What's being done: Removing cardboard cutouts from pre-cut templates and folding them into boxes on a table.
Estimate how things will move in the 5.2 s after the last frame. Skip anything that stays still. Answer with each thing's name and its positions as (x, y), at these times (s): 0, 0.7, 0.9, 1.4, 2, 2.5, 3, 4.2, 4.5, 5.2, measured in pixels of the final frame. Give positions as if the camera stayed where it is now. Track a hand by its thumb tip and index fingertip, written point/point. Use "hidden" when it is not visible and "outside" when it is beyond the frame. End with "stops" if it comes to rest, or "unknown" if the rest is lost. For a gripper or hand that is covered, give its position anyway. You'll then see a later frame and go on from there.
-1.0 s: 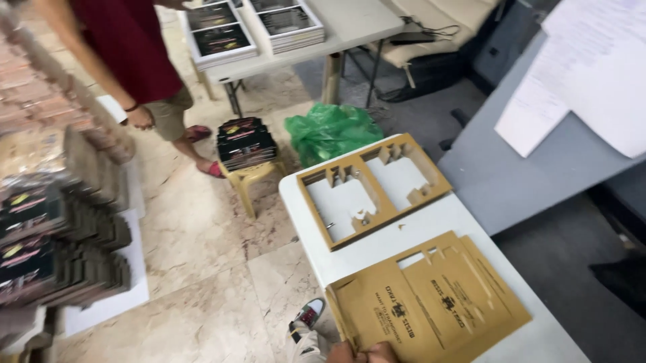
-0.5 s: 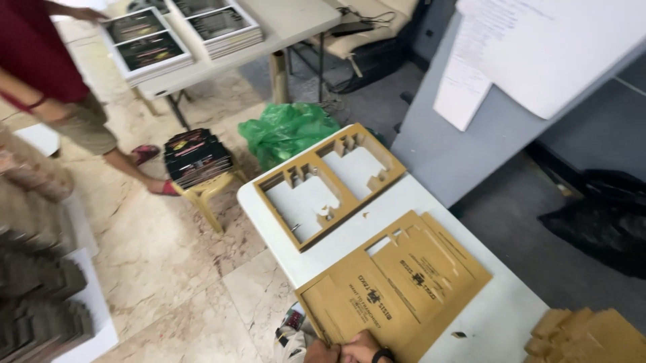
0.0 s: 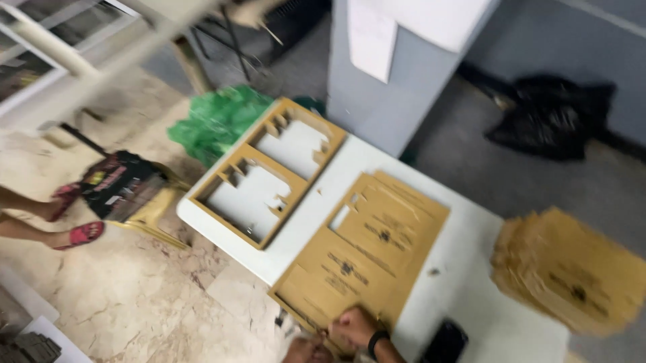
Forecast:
printed brown pre-cut cardboard sheet: (358, 257) (358, 256) (360, 254) (370, 251) (363, 253) (371, 252) (369, 250) (370, 256) (368, 252) (368, 251)
right hand: (332, 326)/(350, 334) outside (353, 360)/outside (369, 342)/(349, 360) (355, 350)/(362, 356) (345, 283)/(345, 286) (329, 252)/(329, 261) (323, 277)/(330, 286) (324, 269)/(321, 278) (320, 256)/(322, 271)

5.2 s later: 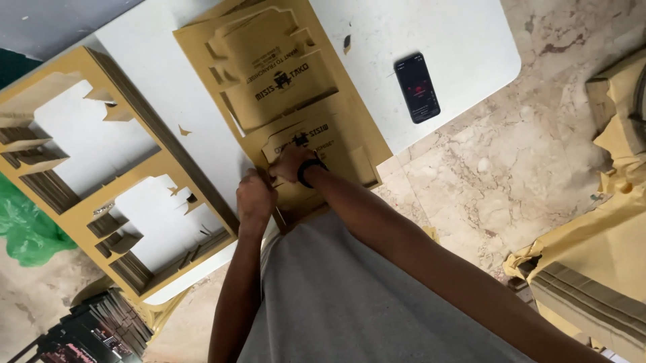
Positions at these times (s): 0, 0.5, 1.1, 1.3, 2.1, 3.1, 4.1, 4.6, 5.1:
printed brown pre-cut cardboard sheet: (286, 113) (289, 115) (293, 116) (294, 114) (297, 117) (308, 110) (293, 122) (286, 120) (288, 127)
left hand: (268, 188)/(258, 182) (276, 190)/(268, 194) (276, 183)/(285, 191) (288, 181)/(283, 187) (285, 170)/(277, 176) (285, 147)/(283, 152) (270, 173)/(262, 174) (267, 177)/(253, 176) (285, 164)/(249, 166)
right hand: (269, 174)/(287, 181) (285, 192)/(295, 186) (271, 181)/(291, 188) (277, 177)/(286, 183) (313, 197)/(317, 189) (293, 155)/(300, 160) (346, 146)/(344, 146) (348, 129)/(355, 121) (336, 120)/(341, 107)

